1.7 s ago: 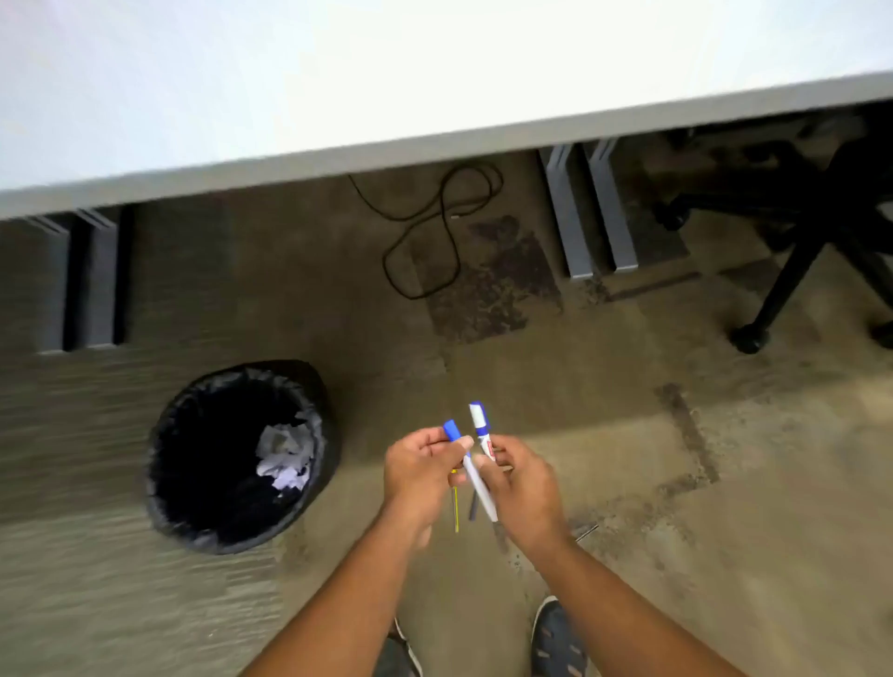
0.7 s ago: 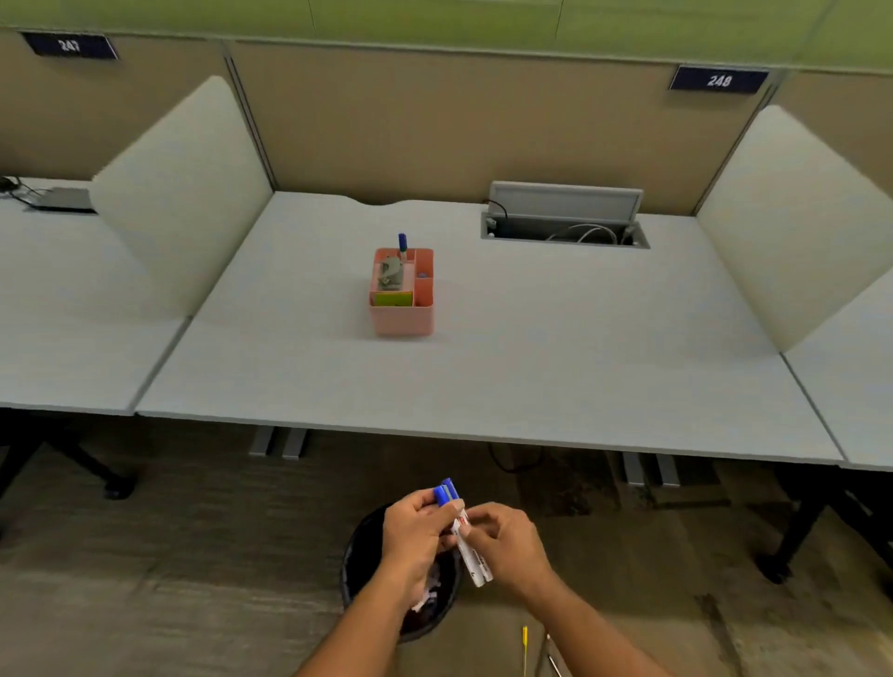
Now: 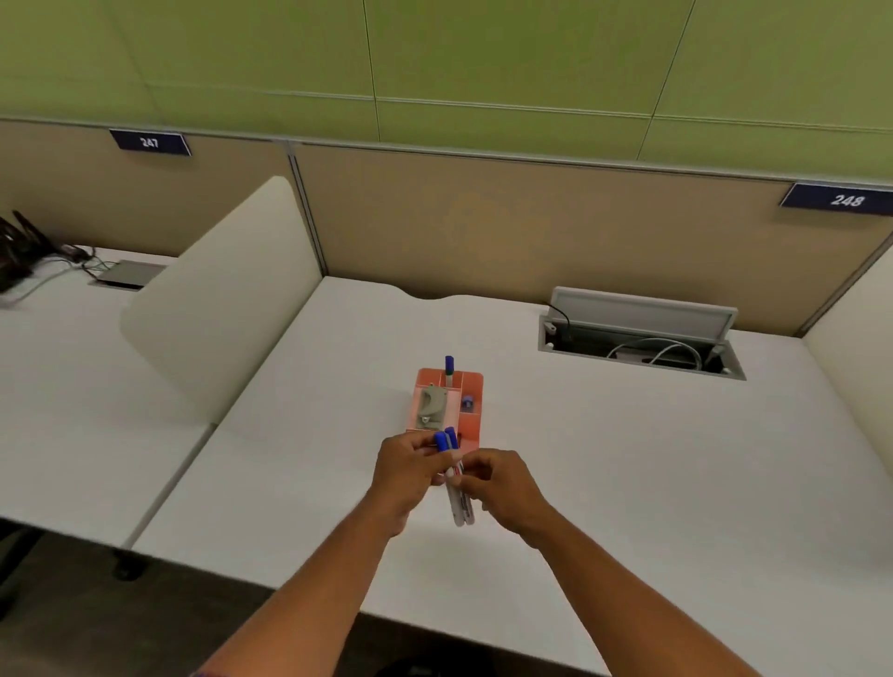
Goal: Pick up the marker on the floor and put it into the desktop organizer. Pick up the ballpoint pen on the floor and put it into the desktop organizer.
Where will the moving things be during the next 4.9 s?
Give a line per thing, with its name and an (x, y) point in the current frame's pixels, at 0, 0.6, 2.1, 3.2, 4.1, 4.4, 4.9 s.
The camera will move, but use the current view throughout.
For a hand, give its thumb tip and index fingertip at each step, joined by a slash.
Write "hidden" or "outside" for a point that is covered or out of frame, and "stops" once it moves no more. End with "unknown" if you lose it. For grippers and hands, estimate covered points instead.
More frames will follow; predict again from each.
white markers with blue caps: (455, 477) (453, 347) (440, 375) stops
left hand: (459, 452)/(451, 438) (461, 332)/(455, 324) (446, 422)/(430, 394) outside outside outside outside
right hand: (455, 477)/(454, 476) (464, 346)/(455, 348) (497, 439)/(509, 416) outside outside outside outside

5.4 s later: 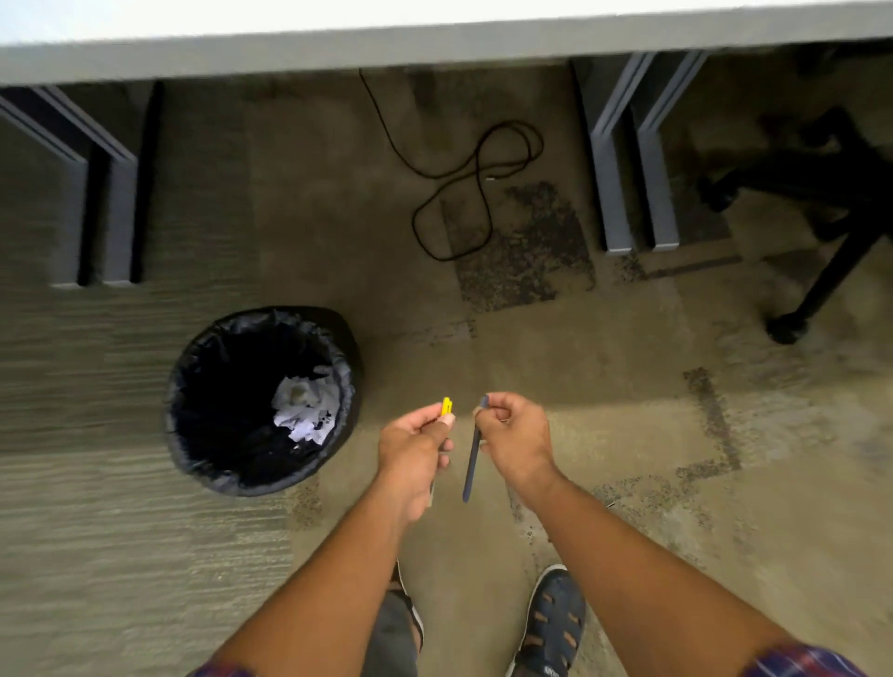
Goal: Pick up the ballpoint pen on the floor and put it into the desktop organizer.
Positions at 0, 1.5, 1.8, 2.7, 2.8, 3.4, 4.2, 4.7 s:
yellow-capped ballpoint pen: (440, 444) hidden hidden outside outside outside outside outside
dark gray ballpoint pen: (474, 449) hidden hidden outside outside outside outside outside

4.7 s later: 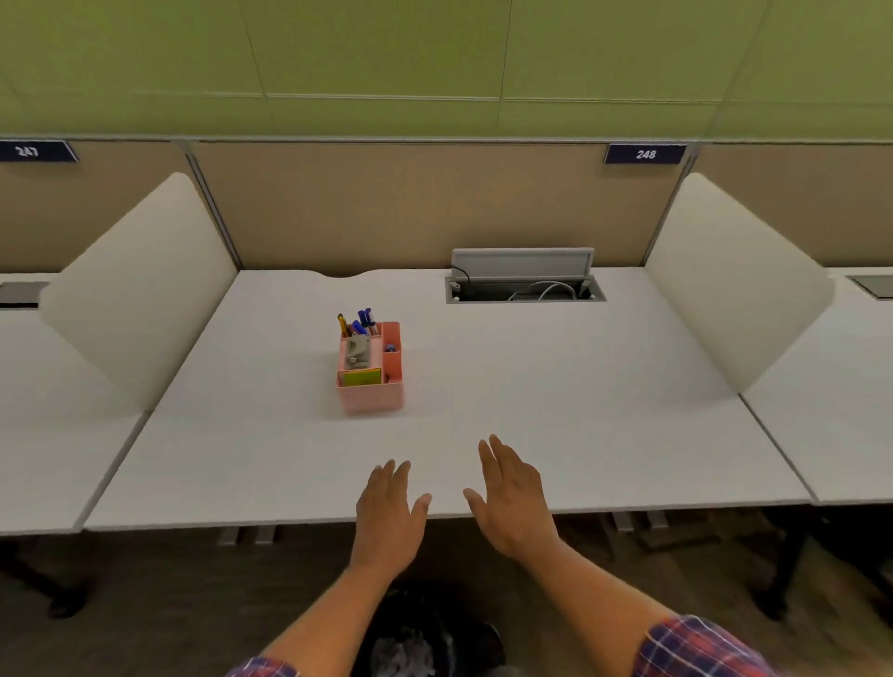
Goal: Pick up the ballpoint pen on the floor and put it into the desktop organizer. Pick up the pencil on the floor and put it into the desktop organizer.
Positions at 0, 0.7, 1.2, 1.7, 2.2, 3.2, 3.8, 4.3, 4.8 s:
black and silver striped pencil: hidden outside outside outside outside outside outside (636, 647) (466, 519)
black and silver striped pencil: hidden outside outside outside outside outside outside (636, 650) (471, 522)
left hand: (429, 492)/(406, 460) outside/(578, 631) outside outside outside outside outside (633, 662)/(635, 652) (466, 528)/(470, 522)
right hand: (472, 489)/(489, 445) outside/(744, 676) outside outside outside outside outside (626, 608)/(625, 602) (466, 482)/(466, 477)

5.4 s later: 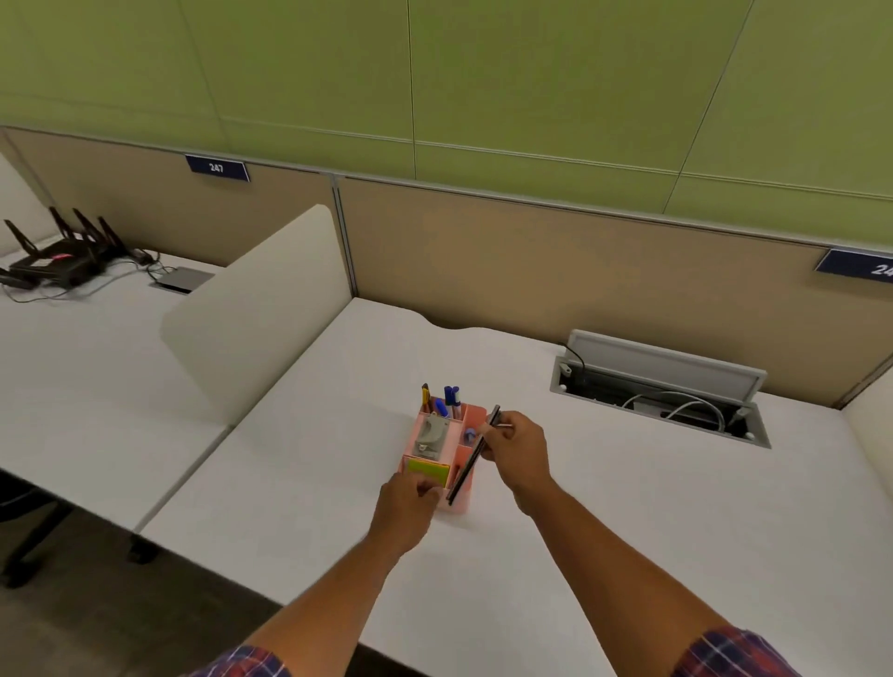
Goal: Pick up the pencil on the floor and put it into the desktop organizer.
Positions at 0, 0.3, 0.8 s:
left hand: (436, 483)/(442, 483) (414, 459)/(419, 450) (421, 468)/(420, 458)
right hand: (486, 422)/(486, 422) (483, 418)/(485, 418) (474, 445)/(478, 454)

